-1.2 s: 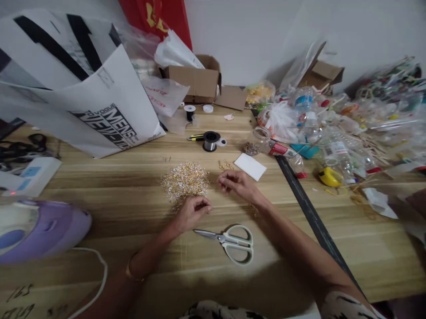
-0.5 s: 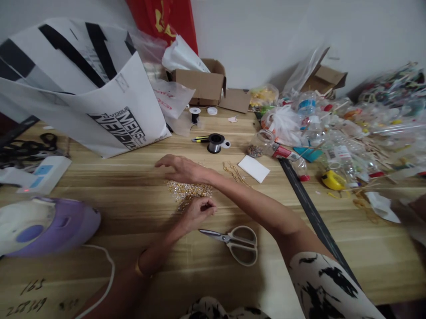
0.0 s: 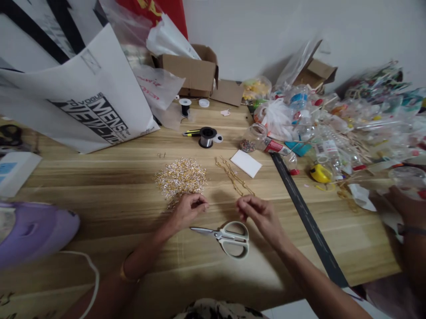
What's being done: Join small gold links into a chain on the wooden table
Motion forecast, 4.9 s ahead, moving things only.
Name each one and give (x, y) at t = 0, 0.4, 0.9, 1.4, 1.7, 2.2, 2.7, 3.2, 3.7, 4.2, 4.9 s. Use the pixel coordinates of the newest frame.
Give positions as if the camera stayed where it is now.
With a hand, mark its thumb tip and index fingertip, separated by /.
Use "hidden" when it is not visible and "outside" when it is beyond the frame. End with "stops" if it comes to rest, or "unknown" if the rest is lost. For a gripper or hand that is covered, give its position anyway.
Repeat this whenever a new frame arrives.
thin beading thread: (222, 205) (216, 209) (214, 208) (215, 208) (213, 207) (217, 203) (221, 195) (214, 200) (213, 202) stops
right hand: (240, 203)/(238, 210) (226, 216)/(222, 210) (223, 215)/(220, 210) (223, 217)/(219, 213) (222, 212)/(219, 210) (226, 204)/(225, 197) (233, 192)/(230, 195) (220, 198)/(216, 200) (218, 202)/(212, 204) (217, 203)/(211, 205) (215, 205)/(212, 206)

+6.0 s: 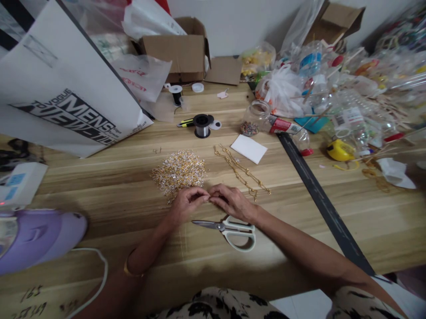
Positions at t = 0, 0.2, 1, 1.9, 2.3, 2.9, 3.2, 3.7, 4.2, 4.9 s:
left hand: (208, 198)/(209, 200) (208, 198)/(209, 200) (209, 197)/(210, 201) (209, 197)/(209, 204) (207, 195)/(207, 201) (208, 197)/(208, 203) (207, 196)/(207, 201) (214, 204)/(216, 207) (215, 209)/(219, 210) (211, 198)/(207, 201)
right hand: (212, 201)/(210, 197) (212, 201)/(210, 196) (212, 201)/(210, 198) (211, 202)/(211, 198) (210, 204)/(210, 197) (211, 200)/(211, 202) (212, 194)/(213, 198) (220, 183)/(219, 184) (221, 184)/(218, 185) (214, 194)/(212, 197)

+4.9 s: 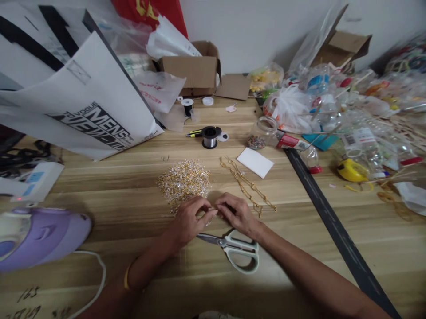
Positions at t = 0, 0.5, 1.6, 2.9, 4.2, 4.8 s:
left hand: (214, 211)/(210, 214) (211, 207)/(210, 214) (210, 204)/(211, 209) (194, 186)/(196, 188) (215, 206)/(214, 210) (202, 192)/(202, 196)

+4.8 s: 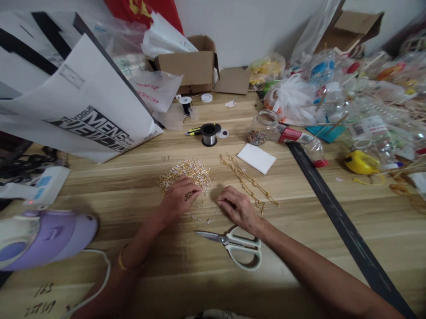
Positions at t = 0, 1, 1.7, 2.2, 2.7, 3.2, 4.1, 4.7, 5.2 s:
left hand: (201, 191)/(201, 194) (199, 194)/(200, 197) (202, 194)/(203, 193) (203, 195)/(201, 191) (198, 190)/(198, 192) (197, 204)/(196, 211) (186, 193)/(187, 198) (202, 203)/(200, 208) (191, 193)/(190, 199)

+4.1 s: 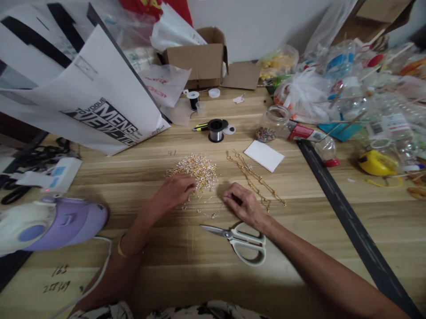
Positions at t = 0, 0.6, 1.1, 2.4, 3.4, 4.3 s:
left hand: (192, 187)/(193, 192) (208, 198)/(206, 203) (197, 187)/(196, 193) (199, 187)/(197, 192) (202, 188)/(199, 192) (199, 187)/(199, 191)

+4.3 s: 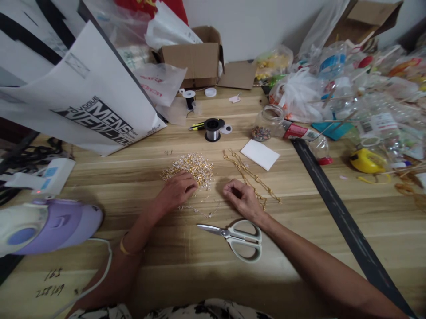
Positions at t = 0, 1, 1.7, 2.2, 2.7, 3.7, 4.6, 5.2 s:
small gold link: hidden (190, 177) (188, 174) (189, 175) (189, 175) (193, 177) (198, 179) (201, 182)
left hand: (195, 186)/(195, 191) (190, 177)/(193, 178) (188, 177)/(190, 177) (189, 178)/(190, 177) (189, 178)/(190, 177) (193, 180)/(194, 179) (200, 185)/(198, 178) (202, 189)/(202, 184)

